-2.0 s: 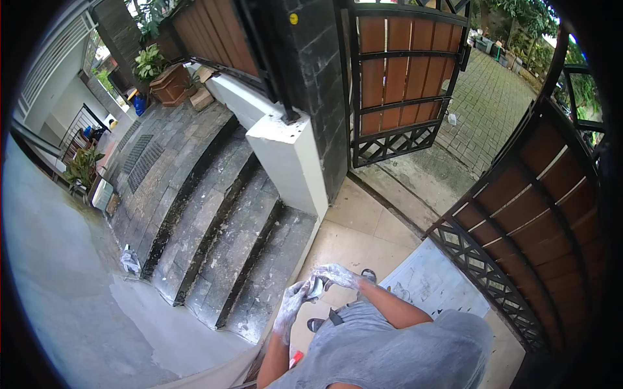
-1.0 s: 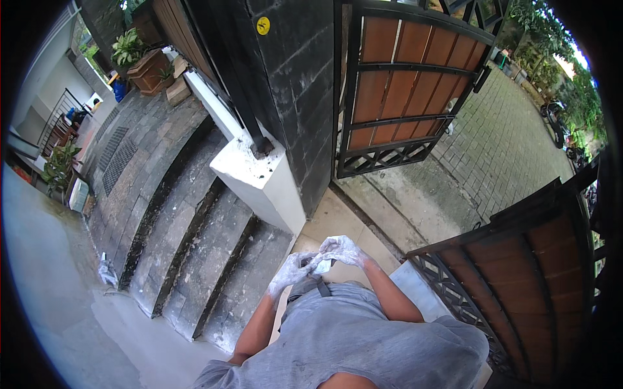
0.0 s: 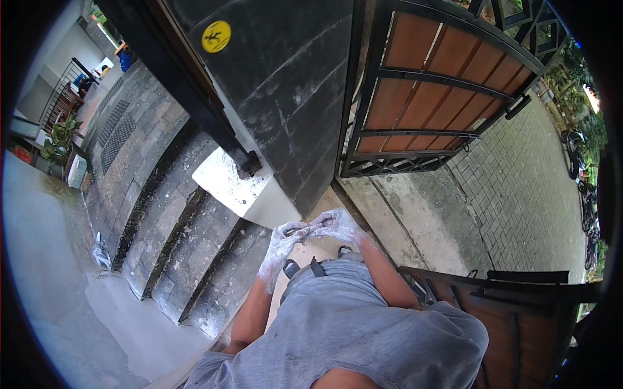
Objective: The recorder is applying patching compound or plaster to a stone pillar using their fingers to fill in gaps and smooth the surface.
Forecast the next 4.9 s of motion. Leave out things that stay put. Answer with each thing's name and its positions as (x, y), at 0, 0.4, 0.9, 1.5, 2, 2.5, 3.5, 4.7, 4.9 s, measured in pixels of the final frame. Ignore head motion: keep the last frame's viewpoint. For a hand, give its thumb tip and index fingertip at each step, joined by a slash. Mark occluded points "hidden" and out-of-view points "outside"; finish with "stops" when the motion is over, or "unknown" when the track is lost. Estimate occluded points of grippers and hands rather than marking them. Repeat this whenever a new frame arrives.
small folded piece of sandpaper: (309, 231) (323, 224) (317, 238) (326, 162) (308, 115) (327, 91) (318, 152) (256, 280) (254, 286)
left hand: (307, 235)/(308, 228) (324, 230)/(319, 219) (320, 236)/(309, 236) (262, 213)/(261, 213) (259, 152)/(230, 133) (262, 148)/(255, 154) (291, 175)/(291, 175) (243, 273)/(248, 270) (242, 276)/(246, 275)
right hand: (316, 231)/(313, 225) (333, 229)/(328, 221) (324, 241)/(319, 232) (327, 159)/(326, 159) (310, 109)/(312, 113) (329, 87)/(329, 92) (317, 148)/(317, 152) (280, 235)/(278, 223) (297, 254)/(296, 251)

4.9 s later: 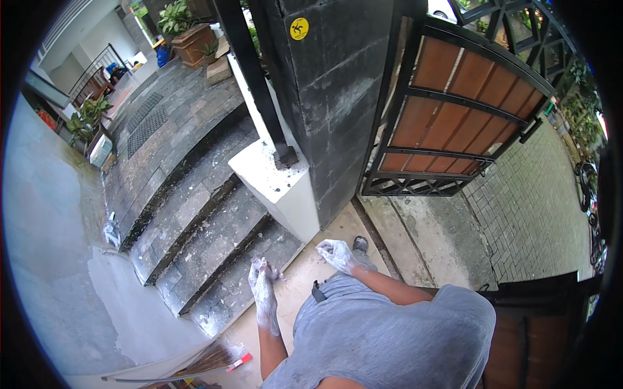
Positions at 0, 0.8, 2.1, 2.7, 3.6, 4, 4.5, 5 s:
small folded piece of sandpaper: (274, 273) (285, 279) (279, 293) (284, 285) (287, 265) (289, 240) (268, 236) (266, 250)
left hand: (263, 261)/(267, 262) (283, 264)/(279, 274) (276, 281)/(277, 289) (280, 271)/(280, 279) (273, 251)/(283, 256) (289, 227)/(286, 234) (268, 221)/(271, 225) (258, 233)/(273, 245)
right hand: (318, 249)/(317, 247) (307, 260)/(306, 256) (300, 271)/(300, 267) (302, 264)/(301, 260) (308, 205)/(273, 225) (307, 189)/(274, 206) (298, 196)/(282, 201) (269, 243)/(270, 237)

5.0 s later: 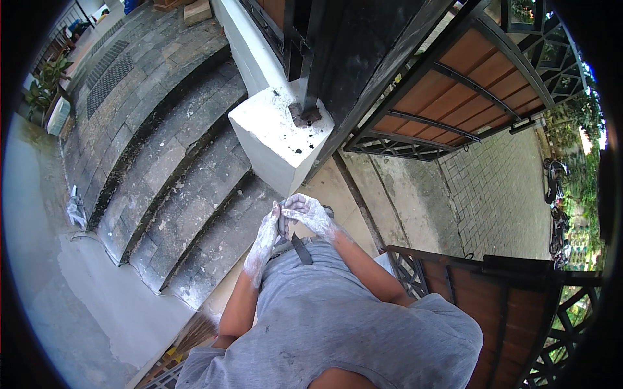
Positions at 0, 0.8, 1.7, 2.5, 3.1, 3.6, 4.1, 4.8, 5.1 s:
small folded piece of sandpaper: (282, 220) (267, 230) (265, 226) (270, 222) (265, 220) stops
left hand: (274, 201)/(290, 214) (265, 219)/(274, 222) (262, 222)/(267, 216) (268, 216)/(273, 213) (262, 217)/(269, 212) stops
right hand: (286, 211)/(284, 205) (274, 219)/(270, 211) (294, 171)/(305, 146) (301, 161)/(326, 130) (339, 129)/(325, 129) (333, 135)/(321, 132) (285, 174)/(293, 140) (293, 154)/(305, 129) (308, 156)/(322, 130)

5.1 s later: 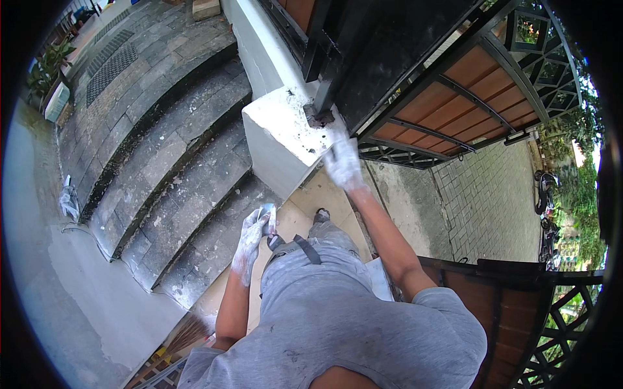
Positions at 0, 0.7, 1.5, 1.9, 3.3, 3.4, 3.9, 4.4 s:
small folded piece of sandpaper: (270, 218) (267, 215) (280, 227) (277, 233) (312, 185) (323, 167) (315, 158) (322, 156)
left hand: (267, 214)/(272, 210) (265, 211)/(270, 207) (279, 221)/(283, 219) (274, 227)/(278, 225) (293, 205)/(299, 208) (291, 207)/(297, 210) (281, 210)/(286, 214) (281, 208)/(285, 209)
right hand: (318, 156)/(332, 131) (307, 179)/(307, 160) (303, 177)/(315, 149) (297, 179)/(311, 150) (312, 186)/(314, 179) (319, 168)/(322, 164) (314, 156)/(316, 151) (321, 156)/(322, 145)

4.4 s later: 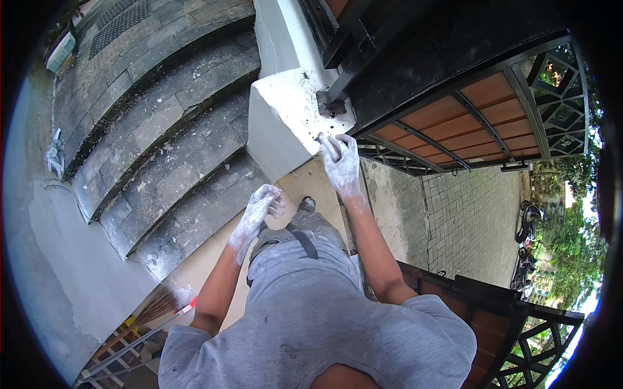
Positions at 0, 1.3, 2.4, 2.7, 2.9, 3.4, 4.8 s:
small folded piece of sandpaper: (328, 147) (323, 145) (323, 163) (311, 183) (301, 193) (289, 204) (283, 200)
left hand: (276, 192)/(280, 194) (280, 198)/(282, 201) (279, 203)/(282, 205) (282, 196)/(287, 194) (283, 194)/(286, 186) (274, 202)/(274, 199) (266, 194)/(267, 193)
right hand: (327, 147)/(330, 136) (324, 148)/(318, 135) (327, 160)/(323, 154) (319, 178)/(308, 176) (308, 188)/(297, 186) (290, 202)/(284, 198) (304, 161)/(322, 136)

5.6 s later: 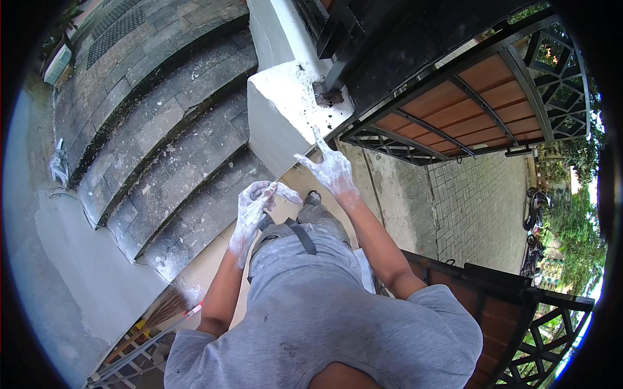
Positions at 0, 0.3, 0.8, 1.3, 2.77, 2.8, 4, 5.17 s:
small folded piece of sandpaper: (287, 193) (287, 191) (284, 199) (286, 202) (293, 227) (292, 227) hidden hidden
left hand: (274, 187)/(273, 186) (273, 186)/(273, 186) (274, 186)/(274, 185) (279, 188)/(281, 187) (273, 209)/(278, 207) (272, 209)/(276, 207) (217, 296)/(216, 301) (224, 304)/(228, 312)
right hand: (303, 158)/(320, 128) (304, 158)/(321, 128) (348, 149)/(315, 148) (327, 174)/(320, 172) (325, 162)/(324, 147) (325, 161)/(323, 146) (200, 268)/(200, 264) (187, 272)/(189, 271)

